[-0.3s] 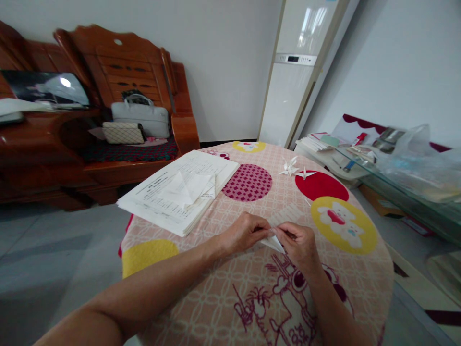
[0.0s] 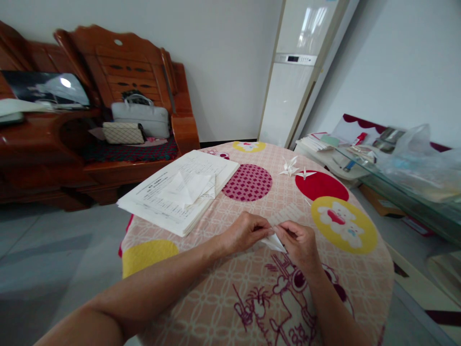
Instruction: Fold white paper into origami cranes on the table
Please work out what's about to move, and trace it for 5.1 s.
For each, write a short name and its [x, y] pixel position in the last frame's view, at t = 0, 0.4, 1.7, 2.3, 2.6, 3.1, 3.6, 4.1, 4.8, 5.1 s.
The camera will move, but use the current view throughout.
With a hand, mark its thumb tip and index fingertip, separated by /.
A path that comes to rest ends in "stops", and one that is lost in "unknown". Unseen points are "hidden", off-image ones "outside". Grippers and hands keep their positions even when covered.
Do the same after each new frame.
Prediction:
small folded white paper: [273, 242] [274, 235] [277, 235] [275, 237] [275, 237] [277, 239] [278, 241] [278, 241] [282, 238] [294, 234]
left hand: [273, 232]/[267, 239] [272, 224]/[268, 232] [274, 229]/[267, 237] [273, 232]/[274, 226] [269, 232]/[265, 233] [273, 233]/[263, 235] [275, 236]/[263, 237] [277, 237]/[271, 221] stops
right hand: [276, 229]/[277, 238] [287, 222]/[281, 228] [284, 227]/[284, 231] [282, 228]/[282, 231] [281, 227]/[282, 231] [283, 227]/[285, 233] [281, 227]/[286, 234] [281, 226]/[285, 232] [287, 225]/[291, 229] [299, 221]/[304, 223]

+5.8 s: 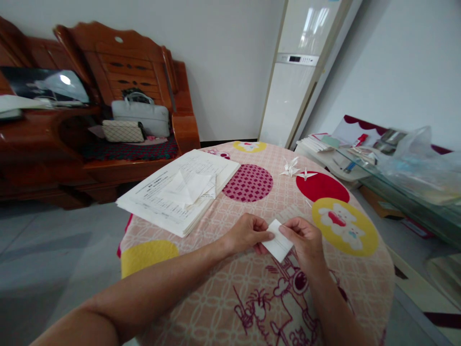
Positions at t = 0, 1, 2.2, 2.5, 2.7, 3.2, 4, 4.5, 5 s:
small folded white paper: [278, 240] [270, 232] [264, 235] stops
left hand: [279, 236]/[271, 241] [276, 229]/[270, 236] [249, 235]/[254, 230] [254, 239]/[265, 240] [259, 248]/[267, 242] [260, 245]/[266, 241] [259, 241]/[261, 244] [262, 239]/[261, 242] [261, 236]/[258, 238]
right hand: [283, 227]/[285, 229] [280, 228]/[277, 237] [275, 231]/[277, 237] [276, 234]/[274, 234] [279, 236]/[271, 236] [276, 247]/[268, 247] [275, 240]/[270, 247] [272, 240]/[273, 249] [272, 237]/[272, 245]

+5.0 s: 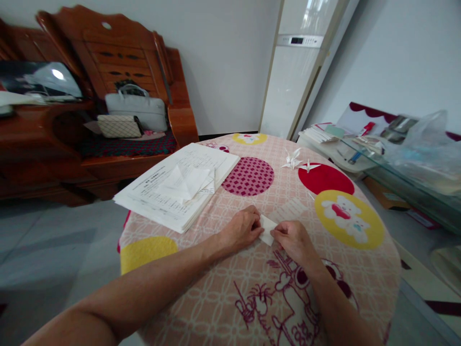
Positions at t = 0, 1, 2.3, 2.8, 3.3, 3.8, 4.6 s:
left hand: [262, 230]/[259, 233] [260, 229]/[258, 233] [258, 232]/[256, 233] [250, 231]/[253, 232] [252, 228]/[251, 233] [243, 225]/[249, 228] [261, 236]/[270, 207]

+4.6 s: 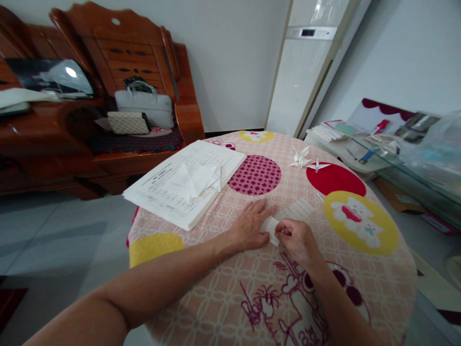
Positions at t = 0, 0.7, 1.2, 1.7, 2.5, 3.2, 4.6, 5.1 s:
left hand: [267, 235]/[277, 207] [264, 230]/[272, 206] [266, 234]/[273, 207] [266, 234]/[280, 212] [272, 226]/[279, 214] [276, 229]/[275, 220] [259, 239]/[265, 235] [259, 239]/[263, 240]
right hand: [278, 233]/[277, 235] [279, 234]/[277, 235] [276, 234]/[277, 235] [288, 230]/[288, 234] [284, 217]/[285, 224] [278, 220]/[278, 225] [279, 236]/[268, 237] [272, 242]/[268, 242]

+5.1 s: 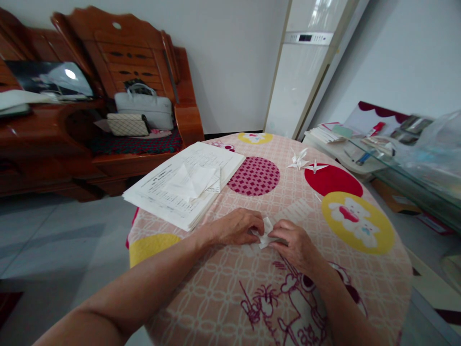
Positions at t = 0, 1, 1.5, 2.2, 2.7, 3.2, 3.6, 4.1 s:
left hand: [258, 239]/[262, 240] [256, 232]/[257, 239] [258, 233]/[258, 239] [257, 234]/[256, 239] [256, 233]/[255, 238] [256, 233]/[255, 238] [256, 237]/[268, 232] [260, 237]/[269, 240]
right hand: [271, 243]/[268, 242] [271, 233]/[271, 241] [272, 235]/[269, 240] [271, 234]/[268, 233] [269, 235]/[263, 238] [268, 234]/[264, 239] [268, 234]/[264, 238] [283, 239]/[276, 237]

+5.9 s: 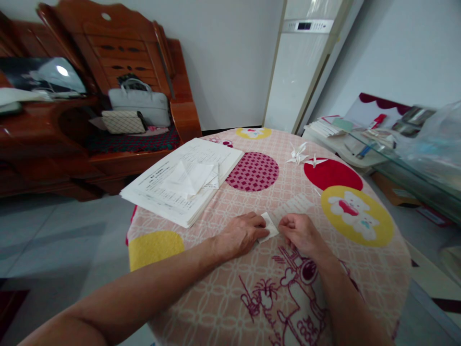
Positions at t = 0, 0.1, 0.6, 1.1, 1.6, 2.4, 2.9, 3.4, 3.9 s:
left hand: [262, 238]/[269, 237] [262, 238]/[269, 237] [262, 235]/[268, 237] [260, 235]/[269, 236] [256, 230]/[265, 233] [252, 229]/[263, 219] [252, 229]/[265, 218] [256, 229]/[269, 213] [264, 228]/[269, 203]
right hand: [280, 229]/[280, 232] [281, 229]/[280, 232] [276, 230]/[278, 233] [282, 222]/[281, 222] [271, 232]/[268, 228] [267, 231]/[267, 229] [280, 231]/[278, 230] [272, 226]/[274, 228] [273, 223]/[274, 224]

